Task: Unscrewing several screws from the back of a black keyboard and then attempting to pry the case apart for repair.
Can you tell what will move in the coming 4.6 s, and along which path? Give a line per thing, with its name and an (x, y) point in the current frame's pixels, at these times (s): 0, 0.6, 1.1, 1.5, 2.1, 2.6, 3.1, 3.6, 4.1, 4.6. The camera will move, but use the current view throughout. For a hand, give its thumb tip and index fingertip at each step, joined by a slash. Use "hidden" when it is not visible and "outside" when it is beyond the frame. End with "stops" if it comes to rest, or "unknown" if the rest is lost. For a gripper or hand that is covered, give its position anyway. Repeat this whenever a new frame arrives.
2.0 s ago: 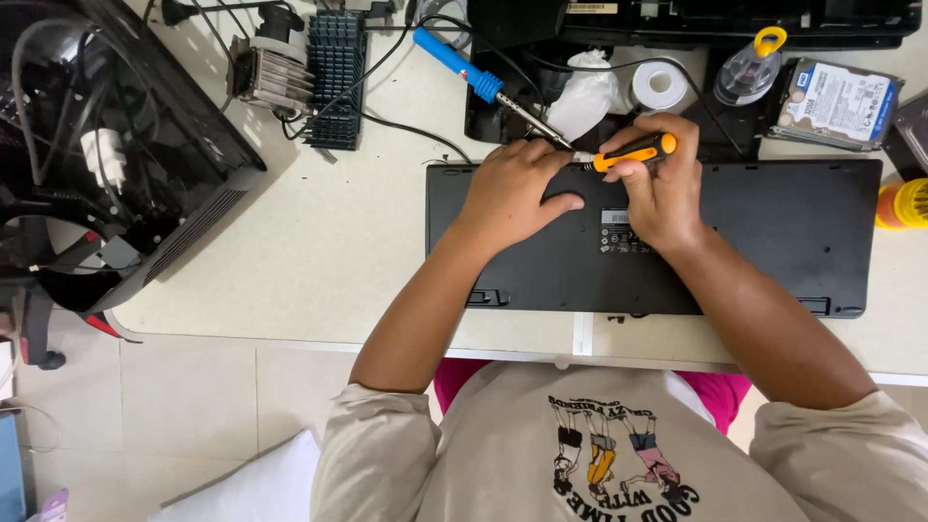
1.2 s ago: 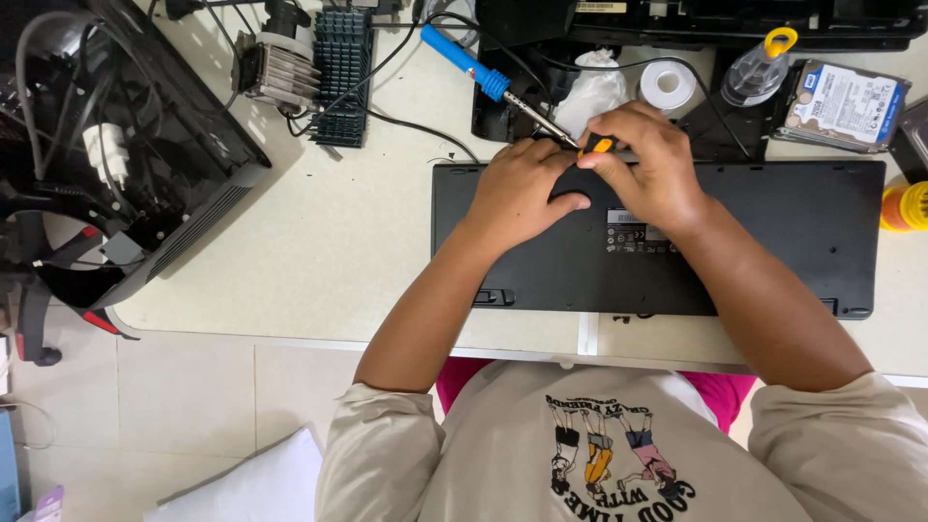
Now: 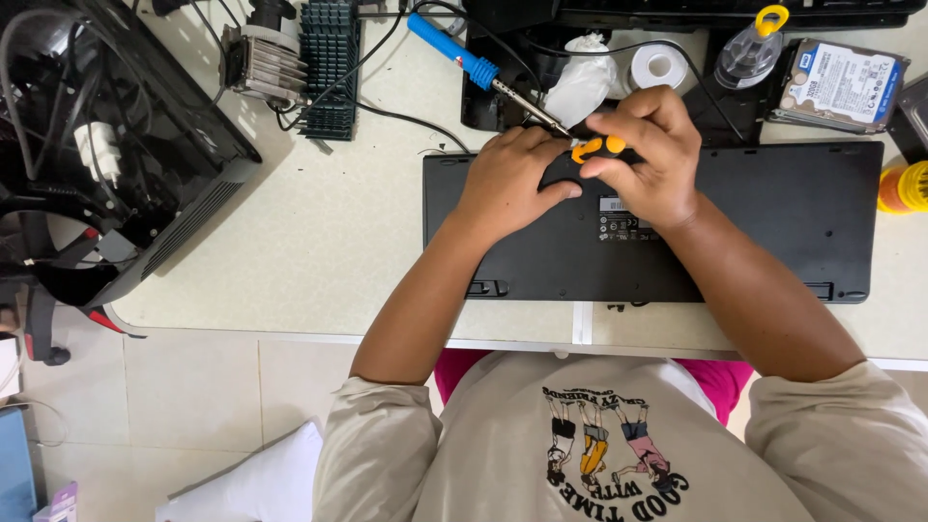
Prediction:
orange and black screwdriver: (596, 146) (599, 139) (601, 135) (604, 130) (602, 138) (602, 135) (762, 183) (735, 266) (696, 283) (672, 292)
left hand: (578, 189)/(568, 143) (578, 189)/(568, 144) (579, 188)/(568, 141) (561, 164)/(569, 149) (562, 159)/(567, 155) (562, 160)/(574, 152) (621, 231)/(608, 230) (619, 312)/(596, 325) (623, 311)/(611, 307) (622, 306)/(627, 287)
right hand: (586, 170)/(594, 120) (594, 154)/(620, 128) (598, 147)/(614, 121) (598, 150)/(626, 115) (615, 141)/(615, 111) (627, 143)/(619, 108) (819, 180)/(847, 137) (767, 270)/(787, 234) (713, 297)/(731, 261) (671, 307)/(682, 278)

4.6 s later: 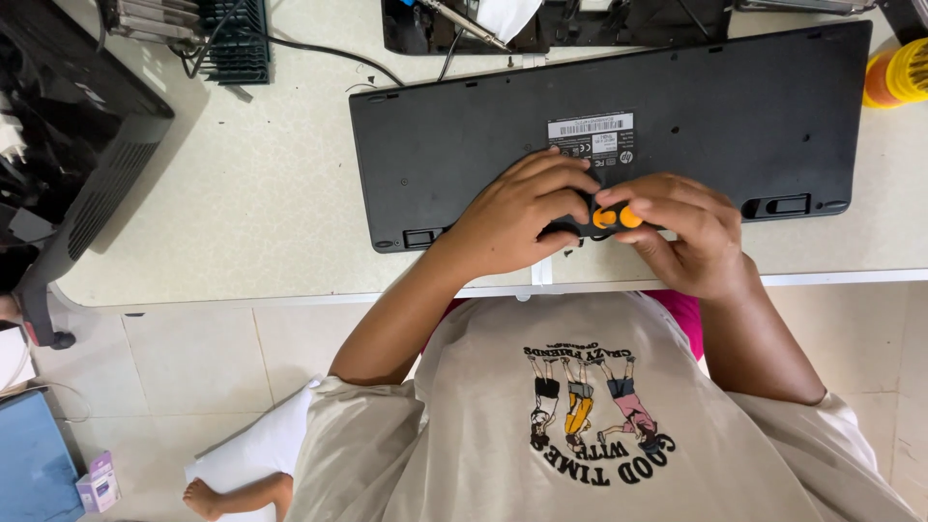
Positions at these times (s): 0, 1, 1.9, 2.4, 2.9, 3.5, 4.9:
orange and black screwdriver: (615, 218) (605, 223) (619, 219) (616, 221) (621, 223) (622, 218) (701, 213)
left hand: (579, 240)/(581, 218) (571, 201)/(591, 196) (573, 205)/(593, 198) (573, 205)/(595, 201) (575, 206)/(597, 202) (575, 208)/(595, 201) (593, 242)/(583, 247)
right hand: (615, 235)/(623, 201) (611, 238)/(611, 228) (621, 247)/(635, 225) (624, 260)/(634, 223) (628, 272)/(642, 224) (630, 234)/(633, 216) (753, 229)/(784, 215)

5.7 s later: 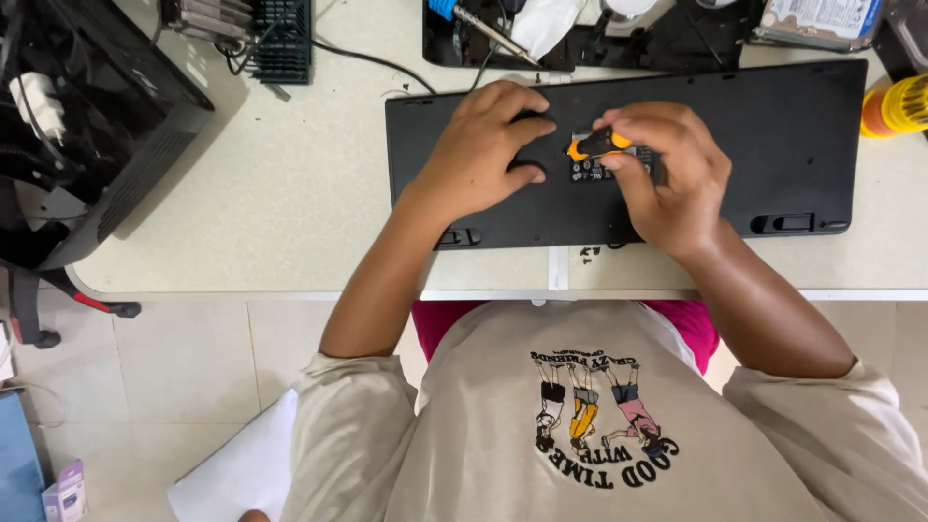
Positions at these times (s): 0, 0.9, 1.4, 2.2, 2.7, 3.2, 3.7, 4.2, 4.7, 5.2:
orange and black screwdriver: (596, 144) (554, 155) (553, 152) (559, 153) (567, 138) (561, 144) (570, 138) (572, 138) (575, 139) (585, 134)
left hand: (540, 176)/(552, 127) (548, 174)/(548, 136) (549, 174)/(548, 134) (543, 174)/(553, 134) (548, 172)/(549, 137) (550, 173)/(549, 145) (549, 174)/(548, 139) (549, 174)/(547, 145) stops
right hand: (607, 151)/(616, 131) (569, 159)/(559, 155) (554, 160)/(553, 135) (552, 177)/(558, 148) (564, 166)/(570, 125) (562, 171)/(566, 143) (571, 163)/(583, 122) (574, 160)/(584, 132) (588, 151)/(600, 130) (594, 140)/(614, 116)

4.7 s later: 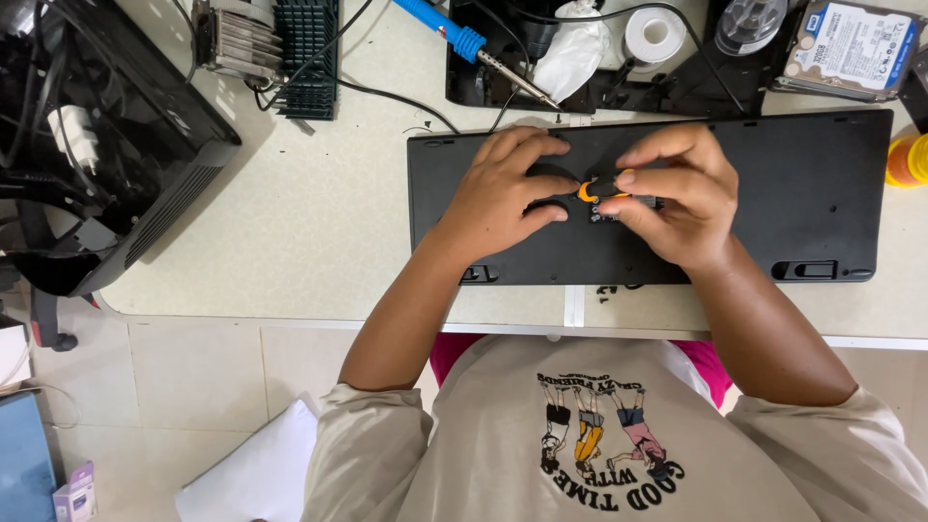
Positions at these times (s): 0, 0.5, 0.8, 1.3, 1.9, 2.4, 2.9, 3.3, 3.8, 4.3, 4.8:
orange and black screwdriver: (599, 188) (608, 182) (612, 186) (739, 104) (572, 249) (566, 285) (565, 324) (552, 300) (558, 291) (568, 293) (563, 281)
left hand: (569, 213)/(570, 188) (570, 211)/(569, 188) (575, 204)/(573, 192) (613, 293)/(597, 313) (558, 292)/(558, 247) (555, 290)/(561, 244) (552, 284)/(563, 243) (552, 285)/(559, 243) (547, 282)/(557, 244) (553, 286)/(561, 240) (553, 288)/(561, 243)
right hand: (611, 201)/(624, 181) (617, 189)/(638, 167) (638, 181)/(632, 172) (806, 84)/(898, 34) (569, 257)/(571, 218) (580, 301)/(571, 290) (584, 383)/(571, 375) (564, 320)/(551, 319) (570, 305)/(556, 309) (564, 323)/(563, 281) (572, 300)/(571, 279)

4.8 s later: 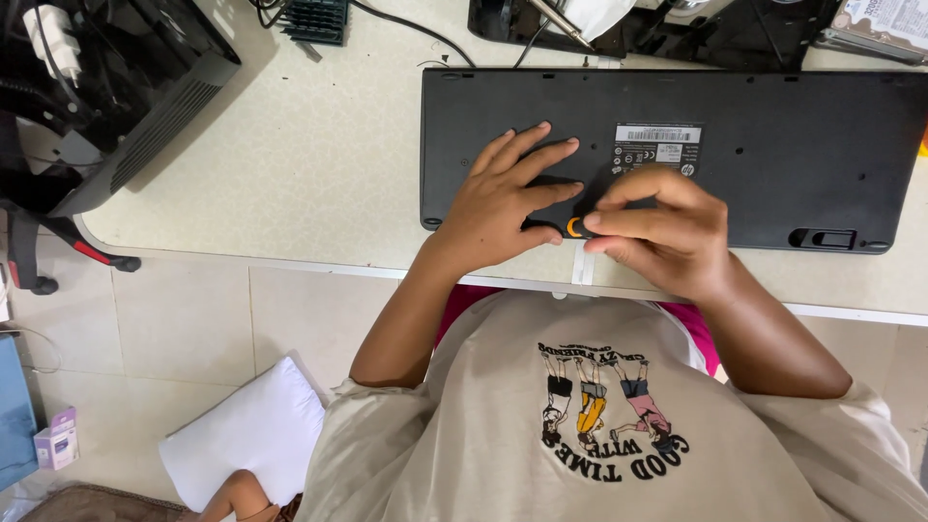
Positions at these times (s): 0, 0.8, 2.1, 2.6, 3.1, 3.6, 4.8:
orange and black screwdriver: (581, 226) (593, 222) (586, 232) (593, 230) (595, 225) (593, 230) (603, 215)
left hand: (564, 243)/(577, 195) (595, 245)/(592, 210) (584, 242)/(581, 221) (588, 244)/(588, 220) (591, 246)/(602, 200) (576, 225)/(599, 218) (595, 237)/(609, 203)
right hand: (589, 248)/(591, 224) (589, 235)/(591, 211) (596, 243)/(589, 231) (598, 239)/(590, 218) (616, 223)/(596, 211) (616, 230)/(593, 234) (614, 218)/(598, 225)

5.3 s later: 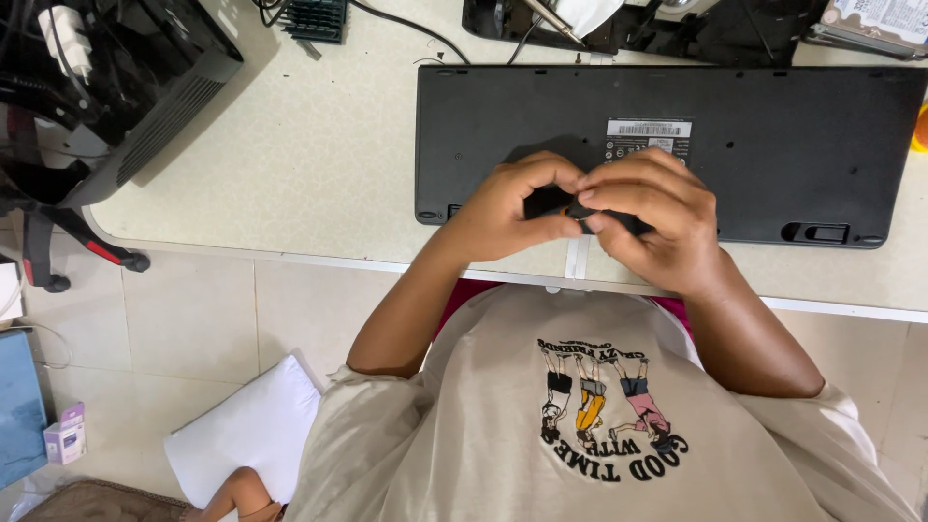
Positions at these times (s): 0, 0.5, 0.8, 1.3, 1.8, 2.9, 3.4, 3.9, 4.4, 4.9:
orange and black screwdriver: (579, 212) (584, 207) (581, 204) (582, 202) (580, 203) (569, 214) (572, 208) (573, 204) (581, 193) (582, 202)
left hand: (586, 236)/(585, 194) (588, 236)/(571, 208) (552, 208)/(569, 189) (550, 234)/(567, 197) stops
right hand: (585, 213)/(578, 202) (578, 222)/(585, 181) (583, 220)/(584, 186) (598, 201)/(590, 182) (605, 205)/(585, 186) (568, 230)/(571, 200) (575, 216)/(576, 202) (567, 227)/(574, 189) (576, 211)/(573, 176) (584, 212)/(582, 178)

